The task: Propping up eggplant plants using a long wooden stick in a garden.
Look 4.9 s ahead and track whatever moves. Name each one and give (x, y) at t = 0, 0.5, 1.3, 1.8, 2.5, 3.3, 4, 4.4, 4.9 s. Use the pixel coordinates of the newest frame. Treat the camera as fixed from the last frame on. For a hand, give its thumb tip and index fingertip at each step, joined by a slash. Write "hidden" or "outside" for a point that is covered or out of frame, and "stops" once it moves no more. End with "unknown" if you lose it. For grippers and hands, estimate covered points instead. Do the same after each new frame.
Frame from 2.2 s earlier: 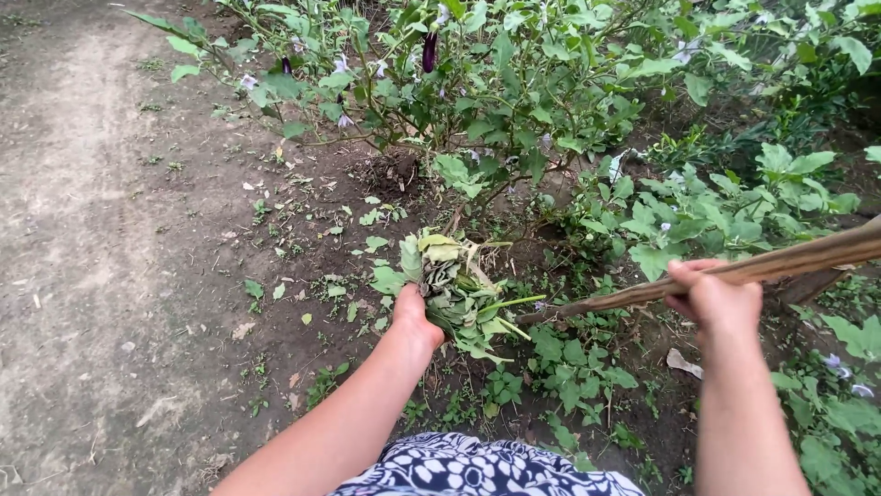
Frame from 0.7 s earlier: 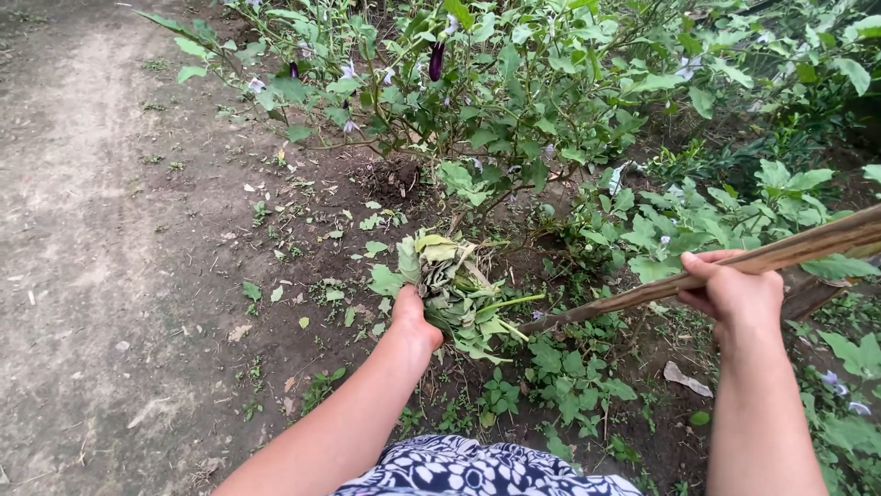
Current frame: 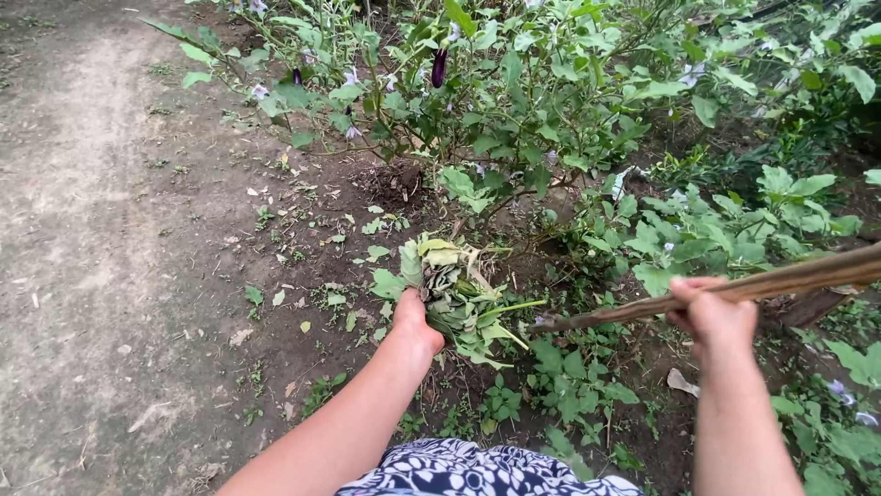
long wooden stick: (705, 296) (707, 290) (703, 316) (728, 289) (723, 324) (711, 292) (698, 333) (694, 406) (742, 444)
bunch of wilted leaves: (452, 296) (446, 294) (446, 292) (452, 291) (459, 287) (440, 288) (428, 282) (435, 304) (448, 348)
left hand: (424, 282)/(446, 274) (420, 280)/(443, 269) (419, 276)/(442, 269) (425, 275)/(448, 267) (427, 274)/(448, 269) (411, 274)/(435, 265) (402, 266)/(424, 261) (411, 285)/(435, 280) (424, 325)/(451, 321)
right hand: (676, 280)/(684, 282) (679, 275)/(688, 277) (658, 299)/(667, 300) (692, 278)/(701, 279) (659, 311)/(670, 311) (682, 283)/(692, 283) (657, 316)/(664, 317) (647, 367)/(651, 376) (734, 418)/(743, 425)

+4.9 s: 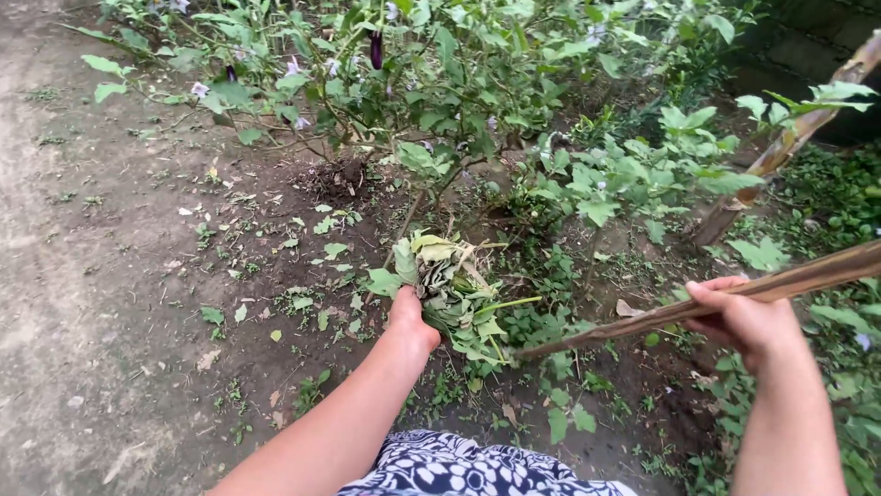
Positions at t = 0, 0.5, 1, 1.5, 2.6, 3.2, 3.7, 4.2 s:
long wooden stick: (702, 306) (818, 410) (876, 328) (867, 265) (856, 199) (859, 244) (821, 302) (833, 298)
bunch of wilted leaves: (446, 293) (510, 329) (560, 288) (579, 253) (594, 240) (584, 258) (545, 298) (548, 306)
left hand: (421, 277)/(444, 269) (484, 309)/(507, 303) (537, 267)/(560, 265) (551, 238)/(572, 235) (570, 228)/(588, 222) (556, 245)/(575, 240) (523, 279)/(546, 276) (522, 289)/(545, 284)
right hand: (693, 287)/(700, 291) (865, 359)/outside outside outside outside (853, 222)/(868, 226) (817, 274)/(829, 285) (817, 275)/(832, 279)

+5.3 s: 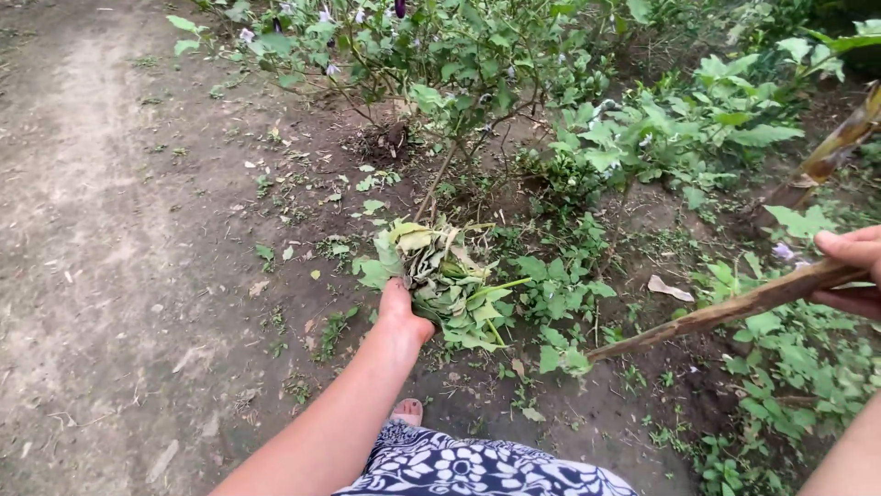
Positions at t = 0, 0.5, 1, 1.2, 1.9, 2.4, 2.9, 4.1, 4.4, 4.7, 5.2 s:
long wooden stick: (736, 306) (789, 334) (846, 298) (836, 331) (800, 328) (785, 319) (775, 284) (757, 245) (755, 256) (757, 267) (761, 288)
bunch of wilted leaves: (439, 281) (491, 277) (537, 274) (533, 266) (507, 269) (509, 268) (505, 267) (487, 255) stops
left hand: (410, 271)/(434, 257) (465, 261)/(490, 253) (513, 252)/(540, 248) (510, 244)/(537, 241) (486, 248)/(511, 244) (483, 246)/(510, 244) (484, 244)/(510, 242) (463, 238)/(489, 232) (459, 235)/(484, 229) stops
right hand: (816, 244)/(820, 258) (764, 310)/(778, 314) (746, 286)/(756, 290) (743, 311)/(751, 314) (840, 301)/(857, 303) (752, 304)/(766, 301) (709, 285)/(718, 281) (661, 267)/(670, 262) (737, 246)/(748, 238) (677, 282)/(689, 275) (721, 283)/(730, 278)

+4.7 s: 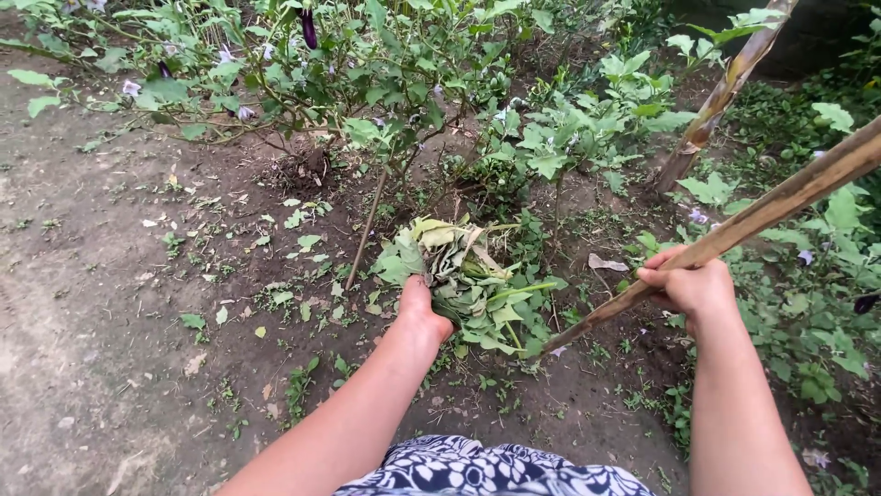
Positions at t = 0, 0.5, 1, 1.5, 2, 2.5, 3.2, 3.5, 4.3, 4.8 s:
long wooden stick: (708, 248) (714, 264) (667, 247) (612, 231) (599, 226) (603, 216) (606, 219) (615, 230) (639, 267) (656, 262)
bunch of wilted leaves: (458, 282) (456, 286) (428, 288) (390, 289) (375, 289) (377, 284) (374, 285) (376, 286) (394, 286) (394, 292)
left hand: (428, 271)/(451, 259) (425, 275)/(449, 265) (398, 277)/(422, 265) (356, 279)/(380, 264) (346, 287)/(366, 268) (345, 282)/(366, 264) (343, 282)/(364, 264) (343, 281)/(365, 265) (363, 276)/(386, 261) (364, 281)/(386, 266)
right hand: (644, 274)/(652, 266) (680, 267)/(686, 260) (653, 243)/(661, 233) (567, 247)/(574, 238) (550, 248)/(559, 242) (550, 247)/(556, 240) (571, 223)/(580, 217) (568, 243)/(576, 237) (614, 262)/(623, 255) (660, 233)/(670, 219)

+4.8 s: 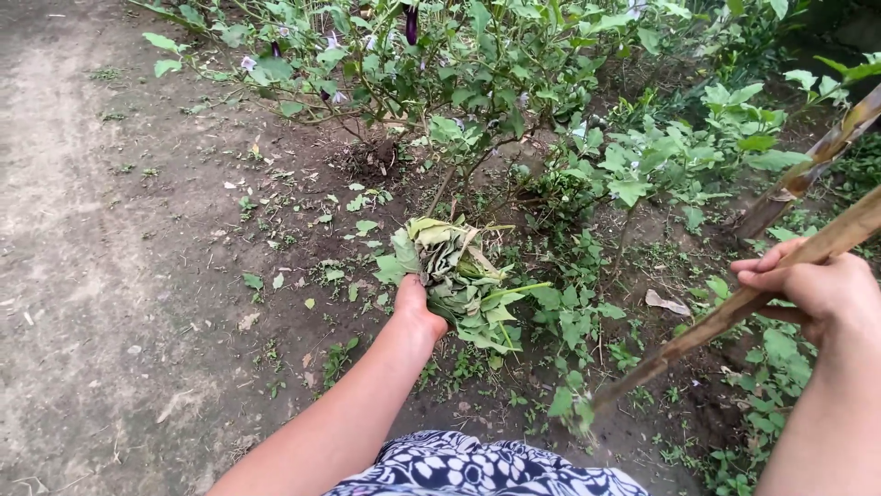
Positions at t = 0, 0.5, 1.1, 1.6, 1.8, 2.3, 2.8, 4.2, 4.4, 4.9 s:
long wooden stick: (741, 304) (714, 253) (684, 219) (675, 207) (672, 198) (633, 199) (575, 180) (520, 147) (516, 142) (514, 131)
bunch of wilted leaves: (453, 282) (447, 285) (442, 287) (442, 290) (439, 292) (412, 308) (382, 310) (340, 247) (338, 243) (344, 237)
left hand: (426, 267)/(450, 256) (419, 270)/(442, 258) (416, 272)/(440, 262) (414, 279)/(437, 265) (408, 280)/(432, 267) (377, 303)/(399, 282) (342, 306)/(365, 284) (306, 240)/(328, 224) (304, 237)/(328, 222) (314, 226)/(340, 216)
right hand: (752, 275)/(767, 262) (686, 255)/(691, 247) (658, 217)/(672, 204) (612, 223)/(620, 232) (596, 243)/(606, 251) (601, 199)/(609, 198) (527, 217)/(533, 215) (461, 195)/(470, 196) (476, 161)/(486, 161) (450, 193)/(461, 194)

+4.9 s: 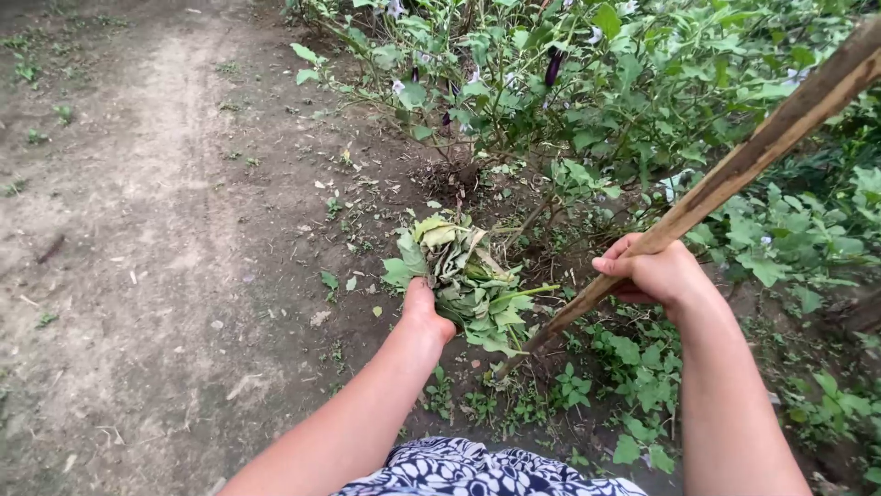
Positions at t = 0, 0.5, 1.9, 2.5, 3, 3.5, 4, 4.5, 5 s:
long wooden stick: (686, 215) (715, 166) (733, 152) (724, 319) (731, 281) (752, 222) (745, 208) (700, 230) (681, 248)
bunch of wilted leaves: (463, 281) (494, 283) (542, 266) (495, 278) (484, 259) (521, 234) (521, 229) (487, 218) (470, 218)
left hand: (437, 266)/(462, 260) (461, 261)/(489, 259) (506, 251)/(536, 240) (458, 270)/(488, 255) (447, 257)/(474, 243) (491, 234)/(515, 218) (495, 226)/(518, 212) (466, 209)/(488, 200) (450, 203)/(471, 198)
right hand: (597, 263)/(606, 265) (599, 259)/(608, 262) (599, 277)/(600, 274) (662, 318)/(664, 317) (663, 287)/(667, 286) (670, 250)/(676, 250) (657, 242)/(662, 242) (633, 251)/(638, 248) (607, 262)/(613, 261)

